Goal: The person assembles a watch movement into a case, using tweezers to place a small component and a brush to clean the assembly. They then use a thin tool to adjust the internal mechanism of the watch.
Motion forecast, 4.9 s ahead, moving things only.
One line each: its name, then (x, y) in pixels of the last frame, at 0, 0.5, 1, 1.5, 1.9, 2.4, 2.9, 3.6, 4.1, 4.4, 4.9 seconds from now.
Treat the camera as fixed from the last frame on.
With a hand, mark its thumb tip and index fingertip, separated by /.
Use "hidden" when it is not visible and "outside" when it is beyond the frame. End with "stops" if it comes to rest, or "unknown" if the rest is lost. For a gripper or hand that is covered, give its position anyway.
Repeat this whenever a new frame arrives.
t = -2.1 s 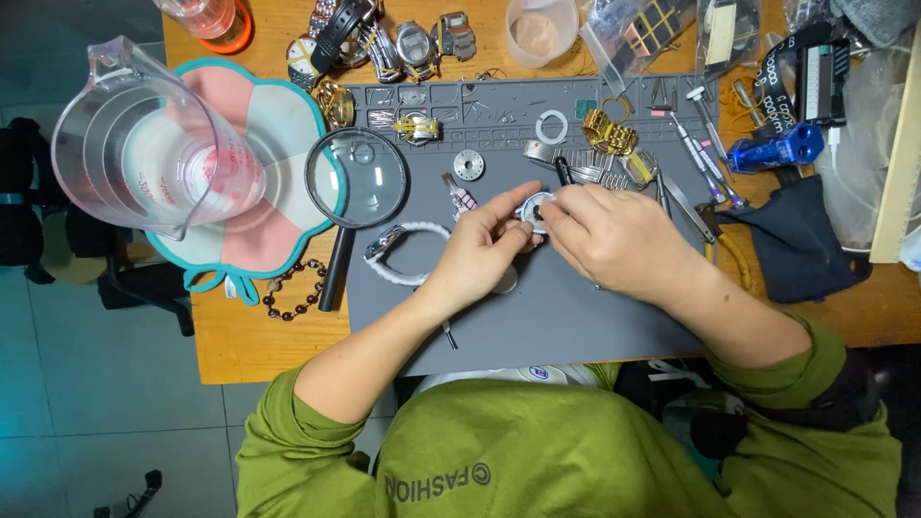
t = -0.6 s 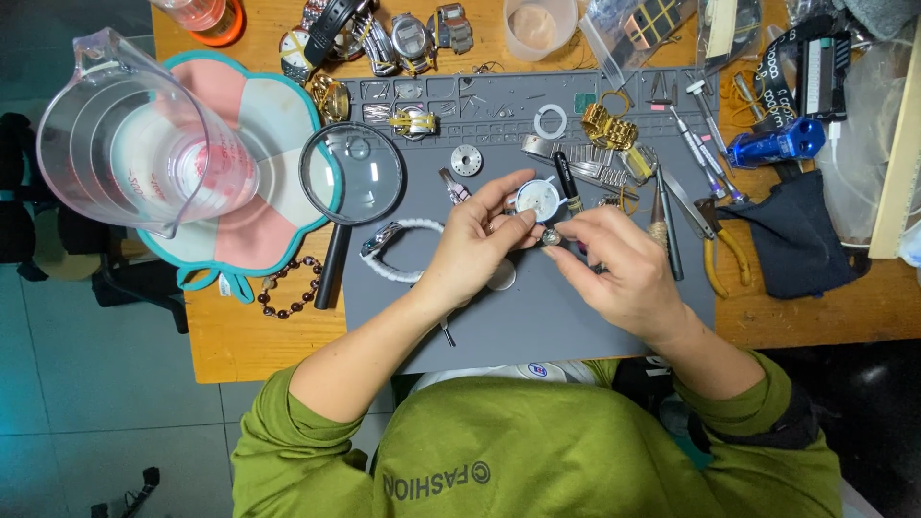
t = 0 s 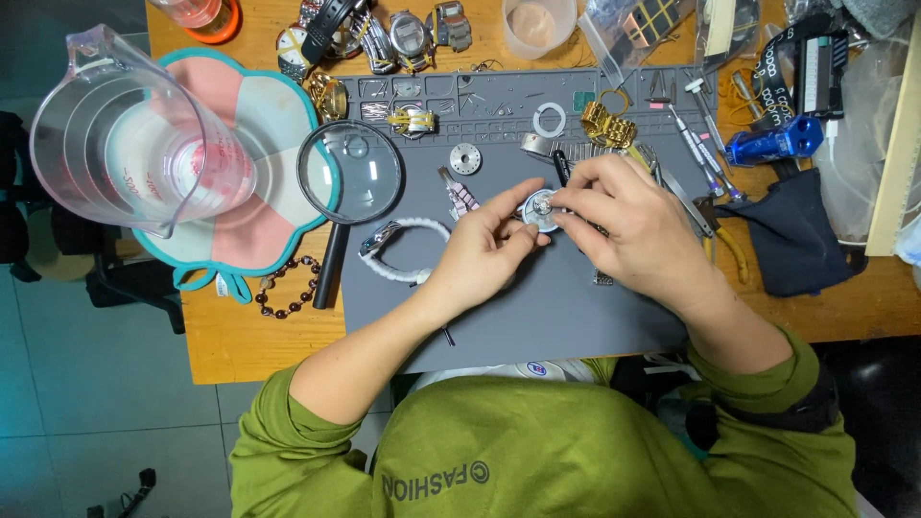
blue and white watch case: (541, 210) (542, 214) (539, 210) (536, 238) (538, 239) (544, 218) (546, 220) (545, 222) (545, 225) stops
small metal watch movement: (543, 207) (544, 217) (555, 206) (547, 212) (548, 204) (558, 222) (552, 221) (552, 221) (553, 223) (558, 222) (570, 212)
left hand: (528, 230)/(537, 185) (529, 232)/(536, 186) (527, 225)/(538, 182) (535, 213)/(547, 207) (533, 208)/(546, 207) (532, 232)/(539, 196) (534, 240)/(540, 201) (531, 238)/(538, 203) (531, 237)/(539, 202) (535, 233)/(545, 202) (535, 231)/(550, 206)
right hand: (559, 207)/(551, 197) (553, 218)/(548, 207) (564, 200)/(557, 201) (551, 213)/(547, 198) (548, 211)/(553, 198) (563, 232)/(564, 214) (556, 228)/(562, 211) (556, 234)/(561, 213) (557, 232)/(560, 214) (562, 231)/(565, 213) (579, 221)/(576, 205)

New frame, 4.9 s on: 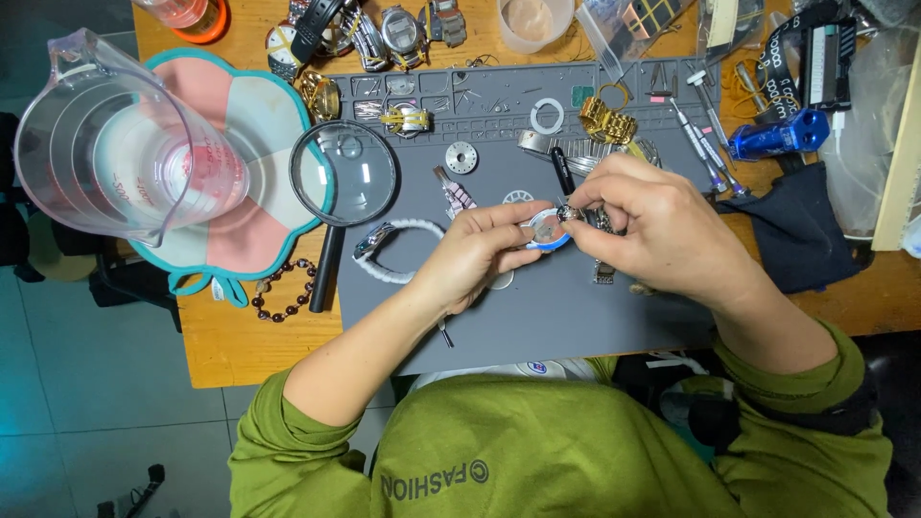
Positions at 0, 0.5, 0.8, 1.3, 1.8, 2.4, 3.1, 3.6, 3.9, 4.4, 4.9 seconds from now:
small metal watch movement: (567, 213) (557, 226) (549, 224) (549, 225) (549, 225) (544, 219) stops
left hand: (532, 232)/(547, 205) (524, 233)/(534, 202) (525, 232)/(536, 196) (524, 234)/(535, 201) (526, 236)/(535, 201) (525, 233)/(538, 192) (526, 236)/(531, 190) (534, 238)/(541, 197) (530, 233)/(536, 191) (526, 225)/(537, 191) (534, 228)/(530, 200)
right hand: (576, 222)/(573, 205) (565, 238)/(562, 220) (558, 235)/(561, 217) (554, 235)/(564, 219) (558, 237)/(559, 221) (558, 233)/(571, 193) (551, 219)/(556, 194) (551, 228)/(558, 207) (556, 220)/(556, 205) (551, 217)/(554, 206) (549, 216)/(549, 208)

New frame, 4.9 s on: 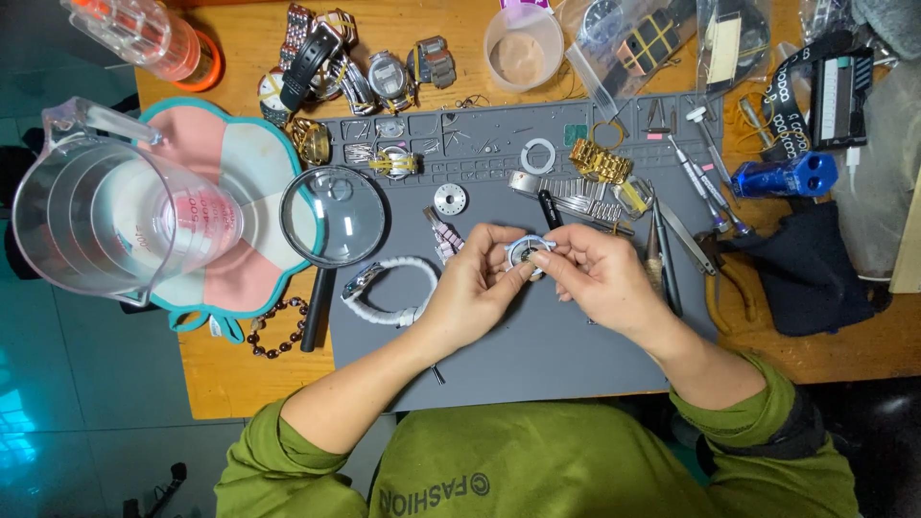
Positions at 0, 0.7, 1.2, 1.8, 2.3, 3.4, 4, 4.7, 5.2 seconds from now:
blue and white watch case: (528, 256) (529, 254) (527, 251) (527, 247) (547, 231) (460, 215) (509, 246) (522, 259) (518, 258)
small metal watch movement: (528, 256) (529, 252) (527, 251) (527, 247) (547, 231) (460, 215) (509, 246) (522, 260) (519, 258)
white slotted spacer ring: hidden hidden hidden hidden hidden (519, 254) (569, 207) (525, 253) (521, 257)
left hand: (521, 269)/(518, 240) (523, 265)/(518, 238) (523, 261)/(517, 231) (521, 255)/(517, 226) (534, 247)/(519, 207) (450, 219)/(463, 191) (494, 249)/(516, 228) (500, 242)/(527, 236) (516, 267)/(526, 240)
right hand: (535, 258)/(537, 248) (538, 257)/(535, 249) (538, 252)/(534, 246) (539, 247)/(533, 237) (558, 236)/(551, 235) (517, 274)/(516, 244) (583, 224)/(590, 177) (547, 251)/(539, 239) (539, 245)/(528, 239)

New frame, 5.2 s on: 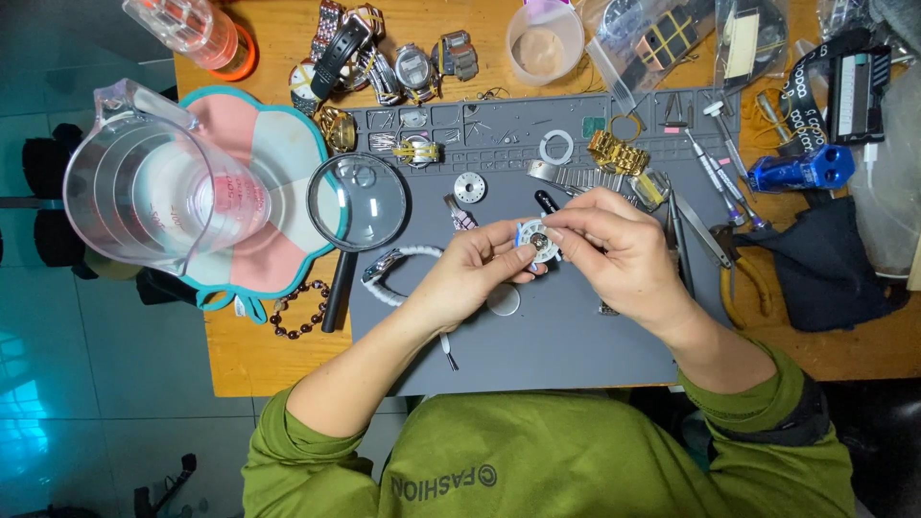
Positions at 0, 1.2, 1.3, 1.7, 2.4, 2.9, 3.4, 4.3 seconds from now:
left hand: (533, 250)/(544, 225) (529, 253)/(537, 220) (527, 256)/(538, 221) (525, 252)/(532, 215) (522, 248)/(530, 211) (519, 251)/(527, 216) (529, 250)/(534, 215) (542, 261)/(542, 212)
right hand: (557, 227)/(547, 220) (545, 240)/(544, 219) (545, 241)/(546, 219) (552, 238)/(553, 215) (551, 237)/(554, 220) (546, 238)/(550, 221) (550, 238)/(549, 223) (557, 238)/(557, 231)

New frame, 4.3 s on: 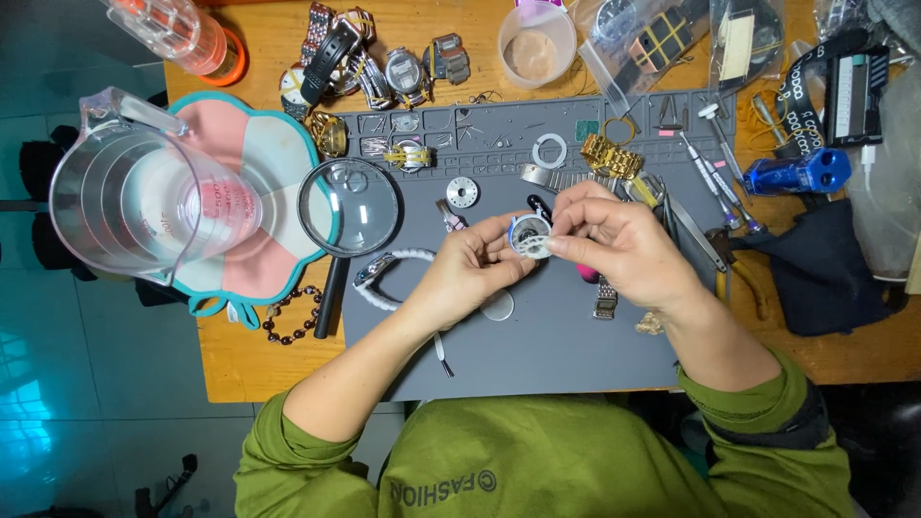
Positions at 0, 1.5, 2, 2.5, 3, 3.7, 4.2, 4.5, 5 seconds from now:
blue and white watch case: (530, 235) (527, 243) (528, 239) (523, 239) (525, 235) (524, 246) (473, 208) (500, 222) (559, 281)
small metal watch movement: (530, 236) (527, 244) (528, 240) (523, 240) (525, 236) (524, 246) (473, 208) (500, 222) (559, 281)
white slotted spacer ring: (534, 248) (528, 241) (528, 239) (524, 239) (525, 235) (526, 246) (473, 208) (500, 222) (559, 281)
round steel case back: (498, 305) (498, 305) (498, 305) (498, 305) (498, 305) (498, 305) (497, 313) (557, 254) (570, 234)
left hand: (536, 266)/(537, 216) (527, 252)/(532, 219) (524, 262)/(529, 223) (521, 249)/(527, 220) (525, 245)/(530, 219) (514, 241)/(529, 230) (460, 199)/(481, 197) (489, 218)/(503, 196) (534, 263)/(567, 256)
right hand: (551, 244)/(551, 236) (540, 236)/(537, 238) (541, 228)/(542, 237) (544, 225)/(531, 228) (545, 238)/(543, 241) (540, 250)/(541, 255) (494, 328)/(494, 298) (578, 262)/(569, 252) (579, 244)/(577, 230)

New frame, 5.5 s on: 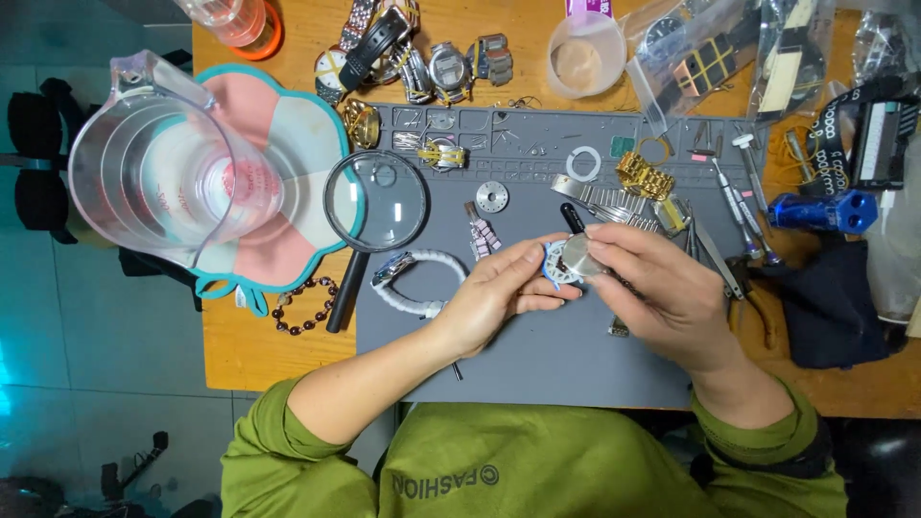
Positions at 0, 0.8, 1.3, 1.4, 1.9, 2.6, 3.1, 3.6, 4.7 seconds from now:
blue and white watch case: (561, 263) (553, 252) (565, 258) (572, 267) (567, 262) (569, 264) (568, 264) (572, 273) (578, 285)
round steel case back: (581, 256) (557, 258) (566, 267) (569, 276) (564, 271) (568, 265) (569, 272) (571, 282) (578, 294)
left hand: (537, 247)/(568, 238) (554, 276)/(563, 227) (546, 269)/(569, 236) (549, 275)/(575, 235) (560, 277)/(574, 249) (559, 269)/(561, 288) (560, 283)/(564, 284) (565, 291)/(569, 287) (566, 298)/(574, 289)
right hand: (591, 271)/(589, 246) (575, 268)/(569, 254) (581, 279)/(597, 233) (583, 279)/(588, 255) (583, 264)/(591, 280) (581, 263)/(585, 282) (584, 272)/(574, 276) (593, 277)/(576, 260) (588, 285)/(576, 273)

